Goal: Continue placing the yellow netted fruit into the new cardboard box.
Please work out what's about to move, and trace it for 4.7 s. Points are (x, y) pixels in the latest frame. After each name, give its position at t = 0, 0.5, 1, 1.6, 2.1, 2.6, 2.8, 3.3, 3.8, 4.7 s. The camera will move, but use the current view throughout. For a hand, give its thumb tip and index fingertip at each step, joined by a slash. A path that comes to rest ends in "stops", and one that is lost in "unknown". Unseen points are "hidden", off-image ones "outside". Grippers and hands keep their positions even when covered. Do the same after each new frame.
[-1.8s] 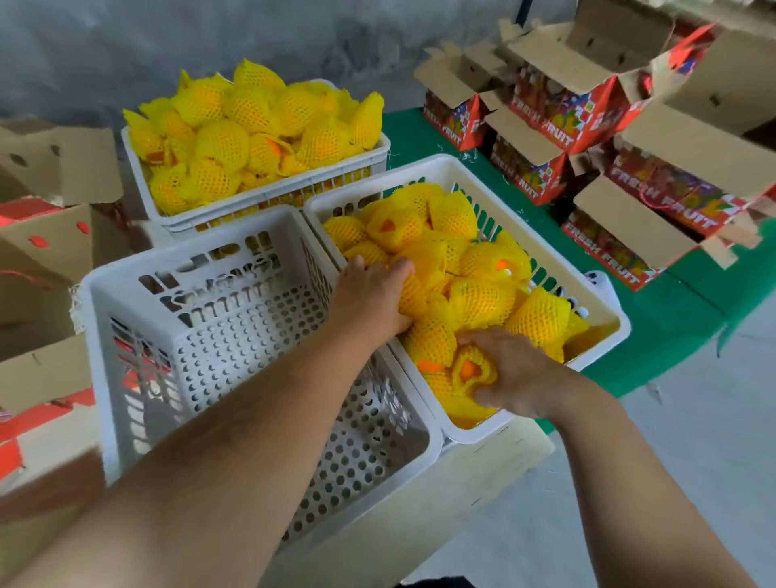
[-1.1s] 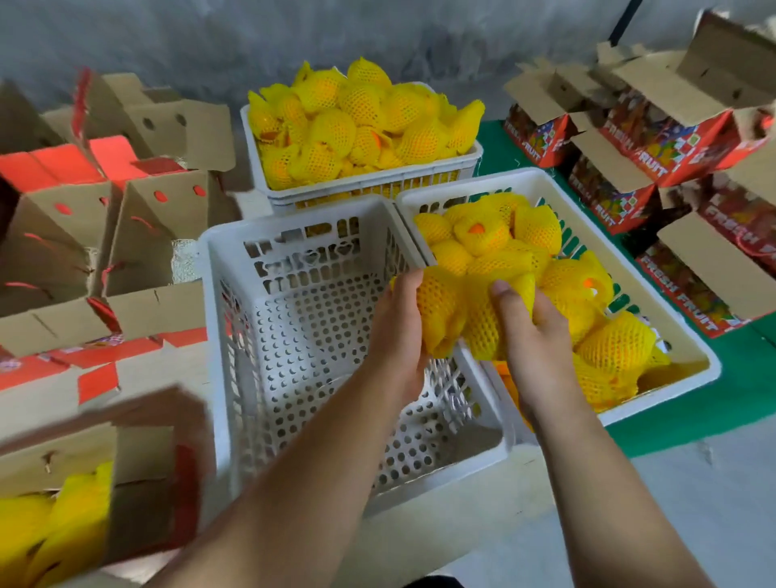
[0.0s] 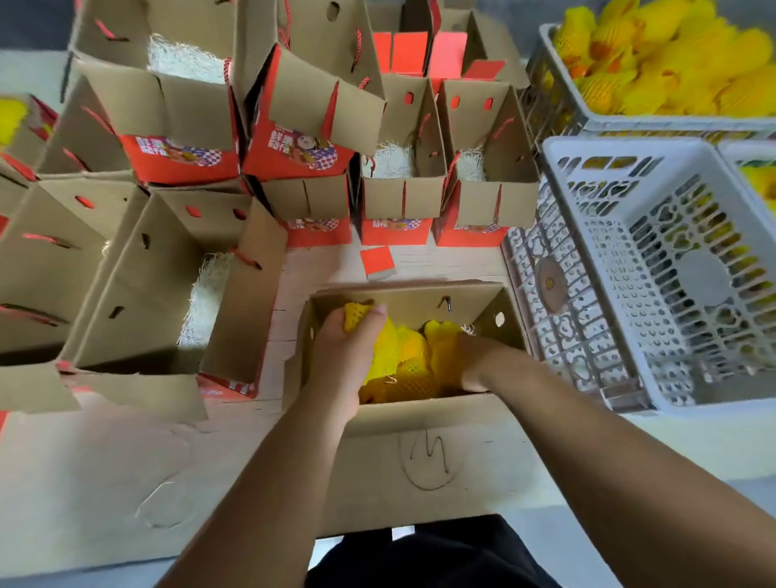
yellow netted fruit: (373, 342) (372, 348) (383, 357) (350, 334) (338, 347) stops
yellow netted fruit: (445, 352) (452, 372) hidden hidden hidden hidden hidden hidden hidden hidden
left hand: (377, 302)/(374, 310) (380, 323)/(370, 310) (384, 316)/(376, 310) (360, 313)/(340, 301) (414, 319)/(405, 297) (743, 269)/(758, 265) (770, 247)/(772, 251) outside outside outside
right hand: (427, 371)/(427, 355) (460, 380)/(454, 369) (381, 316)/(376, 325) (357, 331)/(358, 341) (409, 329)/(397, 325) (722, 272)/(716, 261) outside outside outside outside

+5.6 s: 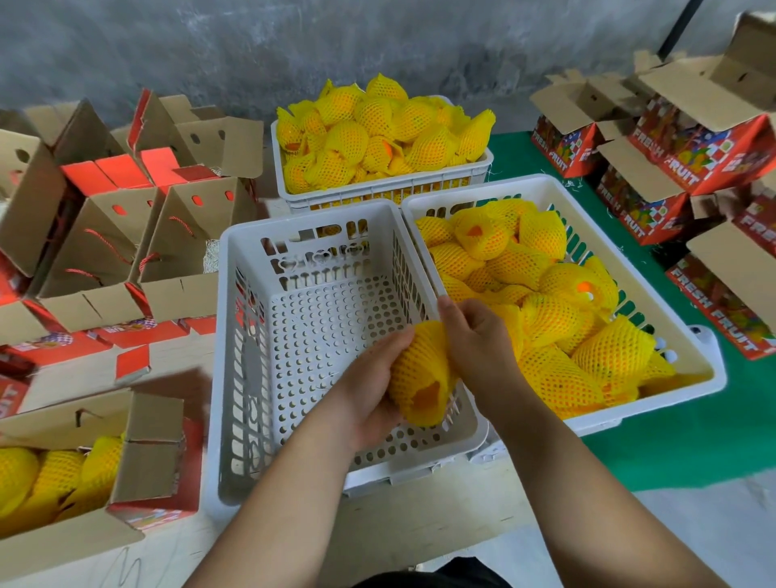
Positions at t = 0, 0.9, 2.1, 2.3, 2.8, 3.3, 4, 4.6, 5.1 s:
yellow netted fruit: (422, 370) (391, 333) outside outside (63, 452) (32, 469) (31, 464) (46, 469) (46, 469)
yellow netted fruit: (507, 325) (493, 323) (9, 390) (42, 412) (84, 441) (113, 436) (92, 448) (97, 444) (97, 444)
yellow netted fruit: hidden hidden hidden hidden hidden hidden hidden (456, 328) (523, 305)
left hand: (417, 325)/(433, 338) (399, 324)/(397, 321) outside outside (76, 468)/(53, 449) (76, 469)/(85, 447) (61, 487)/(80, 447) (390, 360)/(399, 339) (500, 332)/(502, 303)
right hand: (439, 293)/(444, 324) (463, 336)/(501, 319) outside/(24, 396) (6, 442)/(46, 408) (53, 474)/(114, 431) (89, 475)/(119, 440) (83, 453)/(115, 432) (387, 338)/(380, 320) (499, 339)/(494, 302)

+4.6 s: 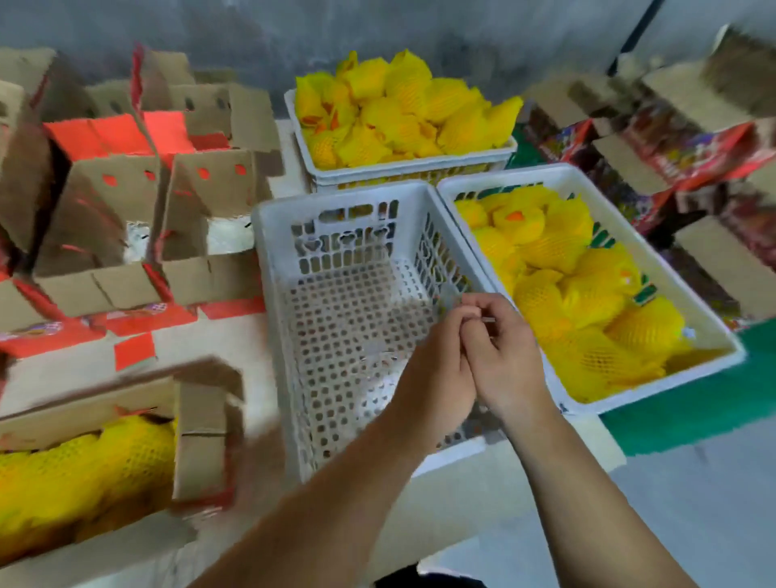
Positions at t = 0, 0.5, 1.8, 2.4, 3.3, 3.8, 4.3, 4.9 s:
yellow netted fruit: (136, 449) (136, 449) (136, 449) (136, 449) (136, 449) (136, 449) (120, 437) (147, 430)
yellow netted fruit: (542, 306) (568, 286) (541, 291) (169, 437) outside outside stops
yellow netted fruit: (609, 272) (609, 272) (618, 258) (244, 417) outside outside stops
left hand: (471, 339)/(475, 318) (556, 311)/(553, 284) (563, 289)/(524, 272) (170, 411)/(204, 385) (13, 530)/(4, 490) outside/(7, 489) outside/(46, 460) (70, 489)/(80, 442)
right hand: (469, 316)/(459, 298) (541, 319)/(533, 284) (596, 274)/(631, 242) (245, 361)/(248, 373) outside/(23, 517) outside/(64, 475) (105, 467)/(92, 423) (117, 462)/(150, 415)

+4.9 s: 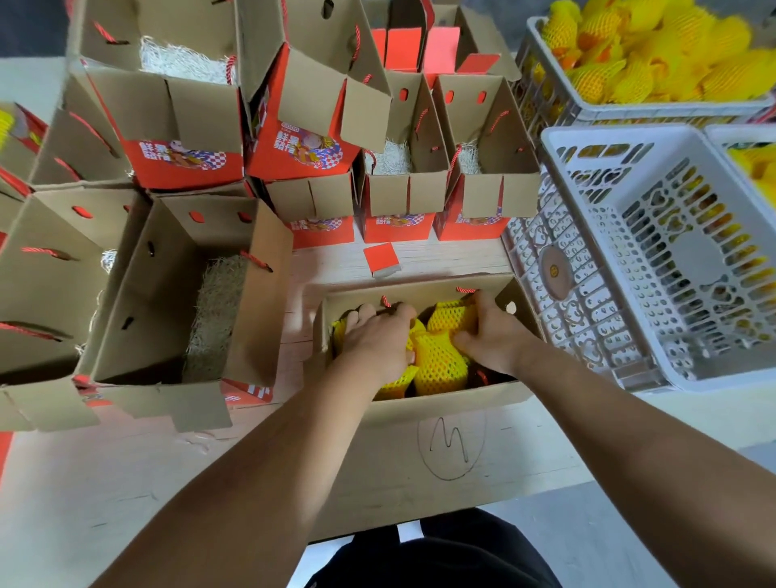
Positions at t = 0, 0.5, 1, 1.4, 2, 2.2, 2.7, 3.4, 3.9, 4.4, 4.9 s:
yellow netted fruit: (439, 363) (439, 363) (439, 363) (432, 365) (430, 366) (435, 369) (425, 376) (432, 370) stops
left hand: (413, 352)/(411, 318) (440, 373)/(441, 345) (389, 359)/(382, 355) (391, 329)/(387, 337) (407, 372)/(393, 329) (404, 367)/(406, 324) (386, 340)/(420, 306) (613, 303)/(633, 303) outside outside outside
right hand: (456, 337)/(467, 305) (455, 327)/(487, 299) (458, 325)/(483, 301) (433, 376)/(436, 355) (433, 383)/(427, 337) (440, 390)/(427, 340) (452, 387)/(424, 366) (670, 283)/(665, 282) outside outside outside

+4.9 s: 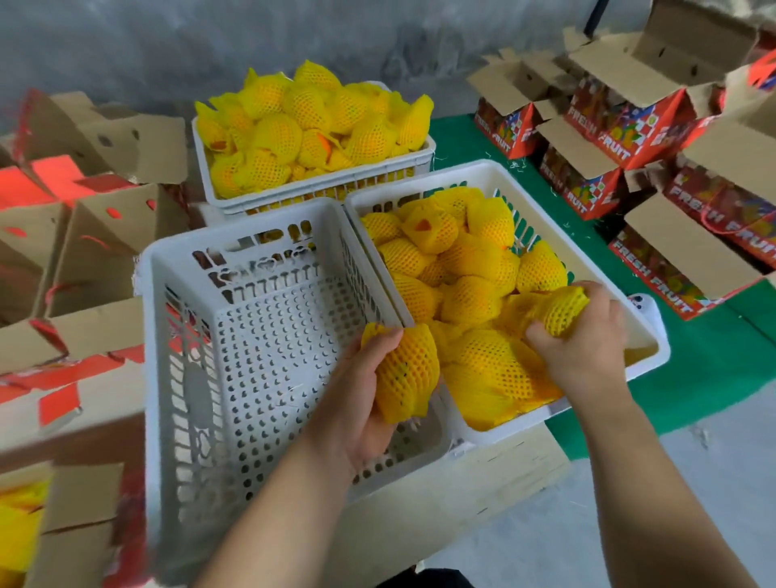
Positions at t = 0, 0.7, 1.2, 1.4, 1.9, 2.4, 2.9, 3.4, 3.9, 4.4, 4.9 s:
yellow netted fruit: (405, 370) outside outside outside outside outside outside outside stops
yellow netted fruit: (559, 312) outside (13, 572) (64, 565) (91, 549) stops
yellow netted fruit: (429, 225) (429, 225) (429, 225) (429, 225) (429, 225) (429, 225) (429, 225) (429, 225) (429, 225) (427, 227) (450, 238)
left hand: (405, 333)/(410, 322) outside outside outside outside outside outside outside (349, 322)/(361, 320) (430, 266)/(407, 226) (472, 250)/(445, 232)
right hand: (528, 320)/(576, 284) outside outside/(9, 539) (25, 575)/(54, 566) outside outside outside outside (373, 312)/(372, 292) (427, 258)/(433, 217) (482, 201)/(498, 188)

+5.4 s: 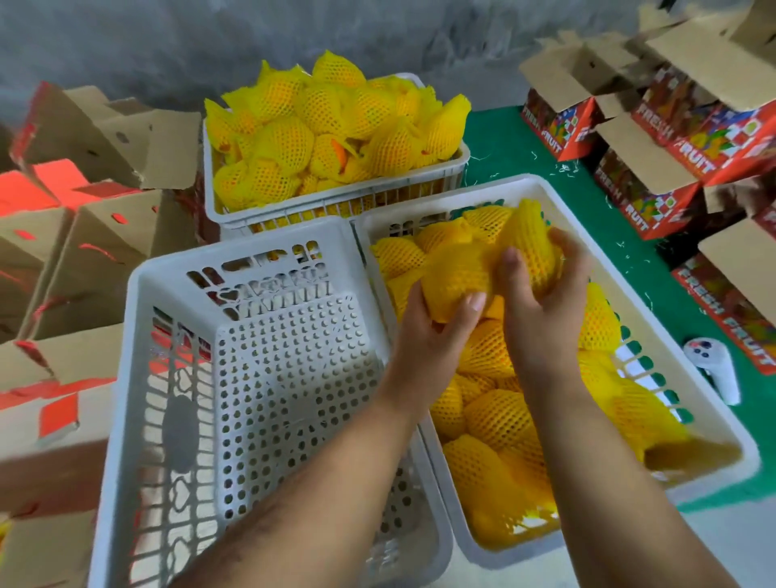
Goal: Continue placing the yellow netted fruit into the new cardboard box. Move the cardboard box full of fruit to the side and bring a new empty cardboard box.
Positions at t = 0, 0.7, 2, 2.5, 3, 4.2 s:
open cardboard fruit box: (42, 552) (42, 552) (33, 562) (64, 548) outside outside
yellow netted fruit: (458, 279) outside outside stops
yellow netted fruit: (529, 249) outside outside stops
left hand: (472, 291)/(459, 272) outside outside outside outside unknown
right hand: (515, 252)/(550, 237) outside outside outside outside unknown

